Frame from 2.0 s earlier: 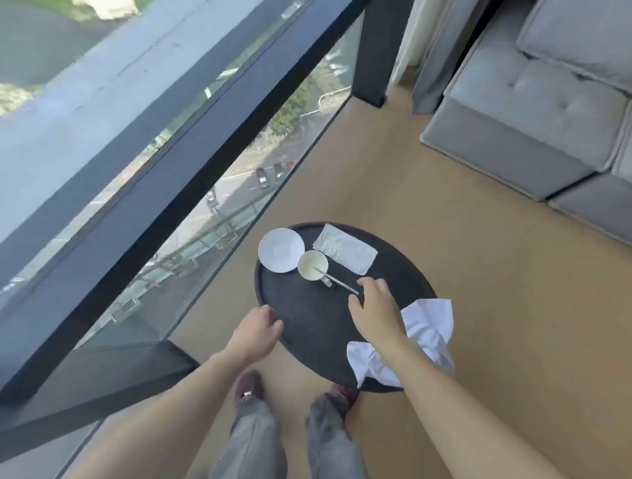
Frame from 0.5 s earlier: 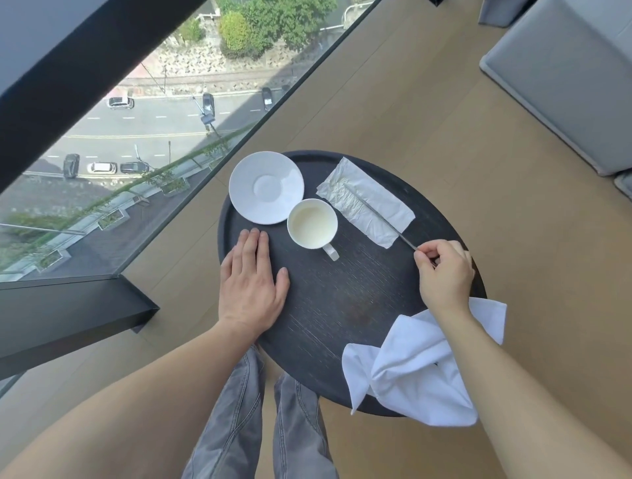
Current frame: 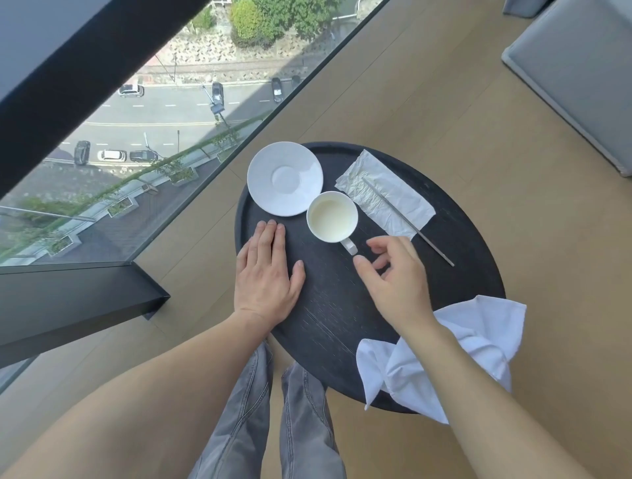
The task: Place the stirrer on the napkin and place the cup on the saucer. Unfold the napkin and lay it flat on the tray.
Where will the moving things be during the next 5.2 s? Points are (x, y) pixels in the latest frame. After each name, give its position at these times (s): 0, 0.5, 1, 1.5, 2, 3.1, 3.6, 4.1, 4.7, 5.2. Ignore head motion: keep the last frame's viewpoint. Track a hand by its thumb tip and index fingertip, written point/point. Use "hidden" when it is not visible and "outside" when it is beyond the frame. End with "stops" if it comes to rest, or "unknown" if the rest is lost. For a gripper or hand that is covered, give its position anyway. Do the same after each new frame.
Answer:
white cup: (332, 217) (331, 217) (328, 196) (285, 171) (281, 167) (284, 172) stops
white cloth napkin: (449, 354) (449, 354) (449, 354) (449, 354) (449, 354) (449, 354) (456, 358) (434, 354) (457, 345) (450, 348)
left hand: (296, 259)/(273, 227) (296, 259)/(273, 228) (295, 259)/(273, 228) (295, 259)/(273, 228) (294, 259)/(272, 227) (353, 349)/(344, 324) (369, 343)/(367, 351) (383, 317)/(377, 328) (415, 327)/(398, 334) (439, 342)/(414, 344)
right hand: (359, 259)/(367, 247) (345, 249)/(349, 248) (347, 230)/(349, 231) (308, 200)/(312, 204) (303, 196)/(307, 200) (409, 391)/(415, 397) (416, 374)/(406, 354) (400, 367)/(428, 335) (400, 352)/(407, 359) (447, 372)/(443, 370)

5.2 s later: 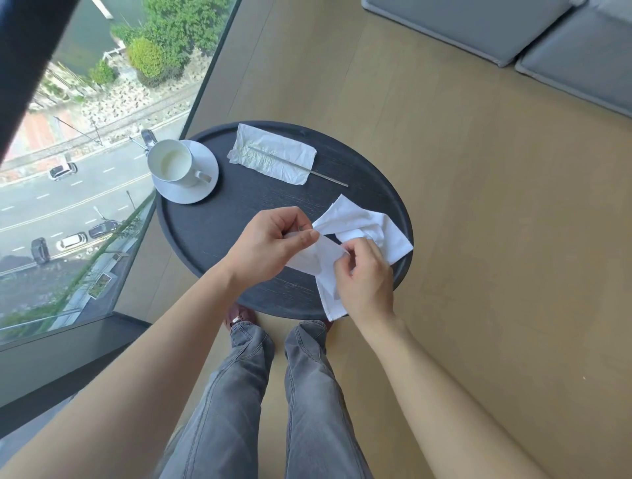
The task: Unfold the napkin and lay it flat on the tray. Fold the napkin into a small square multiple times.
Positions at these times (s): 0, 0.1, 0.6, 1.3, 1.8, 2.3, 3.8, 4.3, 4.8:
white cloth napkin: (351, 242) (346, 246) (349, 258) (389, 187) (354, 166) (310, 259) (315, 245) (328, 249) (350, 253)
left hand: (316, 231)/(303, 241) (316, 229)/(304, 239) (321, 213)/(295, 231) (128, 111)/(107, 146) (8, 195)/(63, 210) (183, 302)/(191, 315) (259, 249)/(244, 226) (336, 267)/(328, 234) (371, 195)/(367, 211)
right hand: (350, 258)/(346, 258) (369, 266)/(363, 263) (536, 263)/(509, 261) outside outside (445, 261)/(434, 266) (416, 237)/(410, 247) (433, 250)/(429, 258) (411, 227)/(408, 231)

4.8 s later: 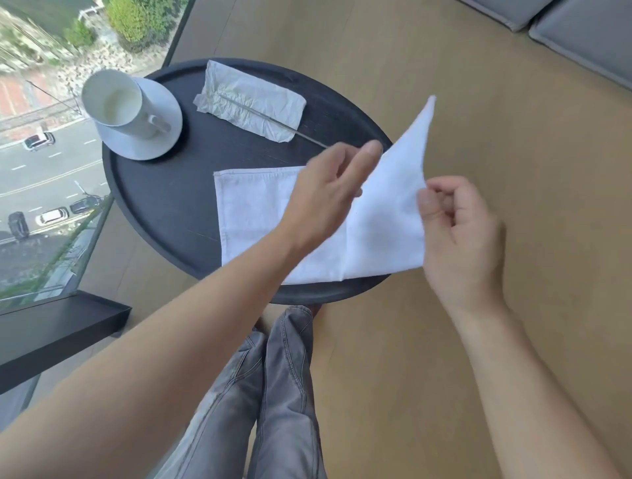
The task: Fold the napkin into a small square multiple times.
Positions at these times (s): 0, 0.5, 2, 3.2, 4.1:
white cloth napkin: (344, 227) (287, 212) (277, 225) (281, 234) (293, 122)
left hand: (375, 145)/(367, 172) (256, 168)/(245, 189) (266, 224)/(254, 187) (282, 185)/(276, 171) (203, 84)/(206, 95)
right hand: (427, 191)/(421, 196) (258, 253)/(259, 236) (294, 226)/(291, 196) (324, 177)/(327, 176) (394, 111)/(391, 120)

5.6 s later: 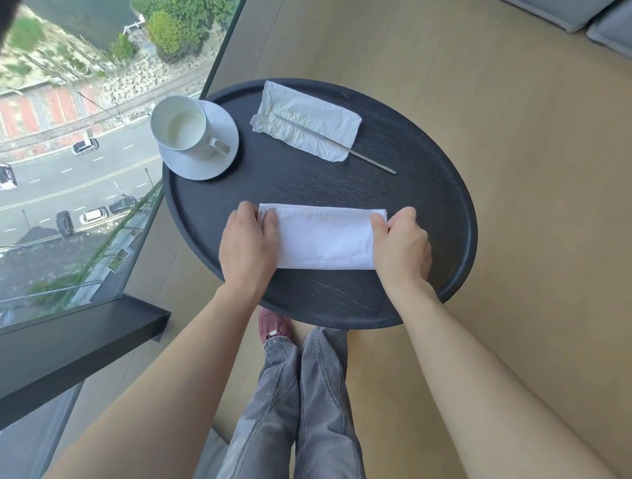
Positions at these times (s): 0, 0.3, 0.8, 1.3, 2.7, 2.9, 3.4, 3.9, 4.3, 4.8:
white cloth napkin: (323, 237) (324, 237) (330, 237) (334, 239) (322, 233) (322, 237) (322, 239) (319, 249) (311, 217) (290, 197)
left hand: (266, 211)/(257, 226) (309, 248)/(297, 217) (326, 254)/(316, 213) (327, 252)/(323, 212) (305, 245)/(293, 203) (319, 251)/(300, 210) (304, 225)/(299, 222) (313, 219)/(322, 201) (299, 188)/(297, 189) (264, 199)/(269, 186)
right hand: (381, 213)/(395, 226) (357, 249)/(362, 216) (348, 253)/(381, 215) (387, 243)/(387, 255) (322, 250)/(319, 232) (340, 252)/(347, 216) (341, 225)/(352, 197) (334, 223)/(345, 219) (331, 193)/(343, 195) (314, 197)/(325, 176)

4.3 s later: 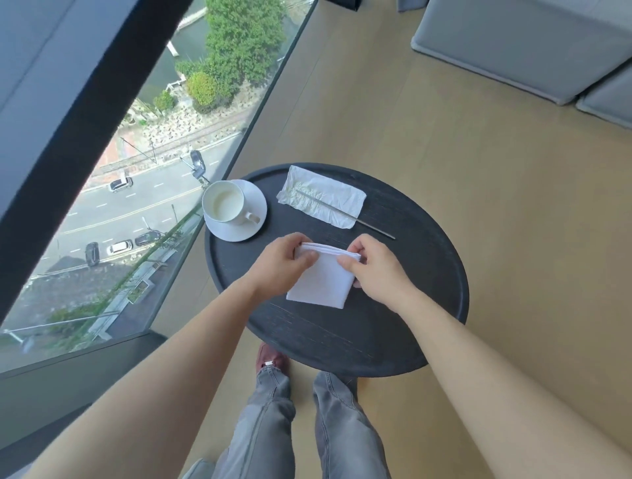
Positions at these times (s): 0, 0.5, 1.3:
white cloth napkin: (323, 276) (306, 256) (294, 233)
left hand: (313, 252)/(312, 252) (285, 258)/(289, 246) (292, 255)/(294, 222)
right hand: (339, 257)/(349, 259) (326, 256)/(335, 239) (305, 259)/(322, 230)

